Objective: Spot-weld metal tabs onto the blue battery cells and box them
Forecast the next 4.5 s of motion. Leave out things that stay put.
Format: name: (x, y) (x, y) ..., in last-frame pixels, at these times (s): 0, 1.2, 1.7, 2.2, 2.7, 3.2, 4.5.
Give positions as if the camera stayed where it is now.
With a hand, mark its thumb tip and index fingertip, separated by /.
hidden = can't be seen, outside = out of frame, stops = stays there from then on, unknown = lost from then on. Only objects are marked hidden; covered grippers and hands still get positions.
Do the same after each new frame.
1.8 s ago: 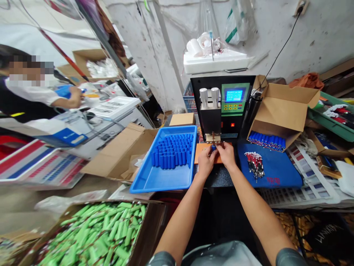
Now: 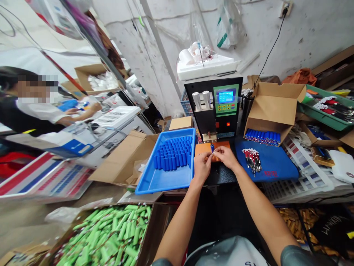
left hand: (212, 155)/(213, 155) (214, 150)/(215, 151) (214, 150)/(214, 148) (214, 150)/(214, 148) (213, 150)/(214, 148) (214, 150)/(214, 148) (262, 140)/(266, 134)
right hand: (214, 152)/(215, 153) (216, 144)/(219, 149) unknown

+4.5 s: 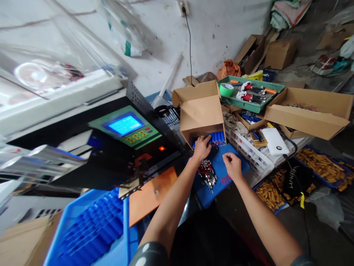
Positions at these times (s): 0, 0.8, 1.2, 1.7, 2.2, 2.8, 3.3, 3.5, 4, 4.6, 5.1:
blue battery cell: hidden hidden hidden hidden hidden hidden hidden hidden (103, 235) (144, 192) (142, 192)
wire lead with metal tabs: hidden hidden hidden hidden (156, 210) (138, 224) (150, 217) (154, 215) (160, 209) (163, 193) (145, 191)
left hand: (209, 144)/(211, 136) (183, 211)/(184, 204) (182, 210)/(186, 204) (173, 213)/(177, 205) (150, 213)/(161, 205) (137, 229)/(146, 230) (121, 233)/(118, 238) (126, 227)/(122, 235) (114, 227)/(113, 224) (148, 194)/(148, 189) (148, 195)/(147, 186)
right hand: (224, 155)/(223, 158) (207, 160)/(207, 160) (200, 160)/(200, 162) (185, 159)/(191, 159) (146, 201)/(157, 195) (134, 229)/(146, 222) (146, 216)/(156, 212) (151, 214)/(160, 212) (159, 208)/(167, 207) (159, 192)/(167, 192) (142, 187)/(148, 187)

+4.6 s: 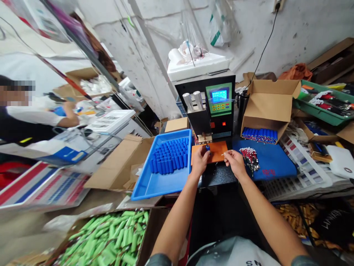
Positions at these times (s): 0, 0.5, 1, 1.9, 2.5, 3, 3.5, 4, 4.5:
wire lead with metal tabs: (224, 154) (211, 147) hidden hidden hidden hidden (209, 155) (208, 153) (210, 152)
left hand: (210, 151)/(209, 148) (211, 151)/(210, 146) (210, 150)/(210, 145) (210, 150)/(209, 145) (211, 151)/(210, 145) (208, 158)/(208, 154) stops
right hand: (224, 152)/(225, 155) (212, 144)/(213, 146) (210, 143)/(209, 145) (209, 143)/(209, 146) (210, 145)/(212, 149) (211, 146)/(214, 152) (212, 146)/(214, 151) (208, 153)/(210, 154) (213, 149)/(214, 151)

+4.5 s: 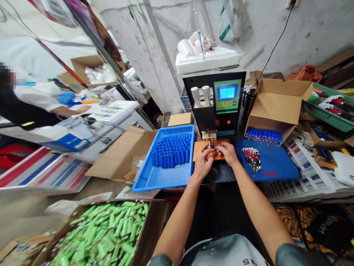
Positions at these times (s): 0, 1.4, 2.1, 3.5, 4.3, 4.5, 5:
blue battery cell: (212, 145) (211, 146) (210, 145) (252, 137) (260, 135) (262, 134) hidden
left hand: (210, 156)/(214, 151) (212, 149)/(214, 147) (212, 149)/(214, 145) (251, 141)/(251, 137) (261, 137)/(263, 131) (262, 138)/(263, 132) (230, 175)/(231, 171)
right hand: (217, 147)/(218, 149) (213, 142)/(214, 146) (213, 141)/(215, 146) (278, 154)/(275, 158) (279, 155)/(276, 159) (278, 155)/(275, 159) (262, 152)/(262, 155)

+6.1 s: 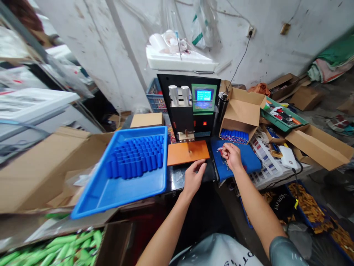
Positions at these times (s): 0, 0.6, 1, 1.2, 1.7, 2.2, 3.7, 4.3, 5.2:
blue battery cell: hidden hidden hidden hidden (157, 171) (183, 150) (188, 146) stops
wire lead with metal tabs: (222, 150) (195, 159) (194, 165) (197, 162) (199, 164) (201, 162) (191, 145) hidden hidden
left hand: (205, 165)/(205, 161) (197, 161)/(197, 163) (170, 165)/(171, 161) (155, 166)/(156, 157) (155, 176)/(156, 170) (186, 151)/(186, 150) (191, 149)/(190, 144) stops
right hand: (224, 144)/(225, 147) (197, 157)/(199, 160) (197, 159)/(199, 162) (197, 160)/(199, 163) (199, 163)/(200, 166) (204, 156)/(205, 159) (191, 144)/(190, 145) (190, 143)/(189, 145) (191, 145)/(193, 149)

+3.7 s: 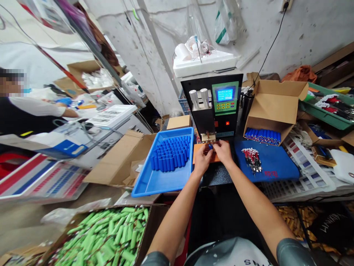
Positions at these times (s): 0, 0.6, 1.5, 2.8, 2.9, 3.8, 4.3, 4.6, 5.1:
wire lead with metal tabs: (213, 146) hidden hidden (218, 152) (218, 152) hidden hidden hidden hidden
left hand: (213, 150)/(213, 145) (213, 149)/(213, 145) (214, 150)/(214, 146) (211, 159)/(216, 149) (212, 158)/(216, 147) (213, 151)/(214, 149) stops
right hand: (214, 144)/(213, 146) (213, 143)/(212, 146) (214, 146)/(216, 150) (218, 147)/(220, 151) (219, 146)/(221, 151) (214, 142)/(216, 147) (212, 143)/(213, 147) stops

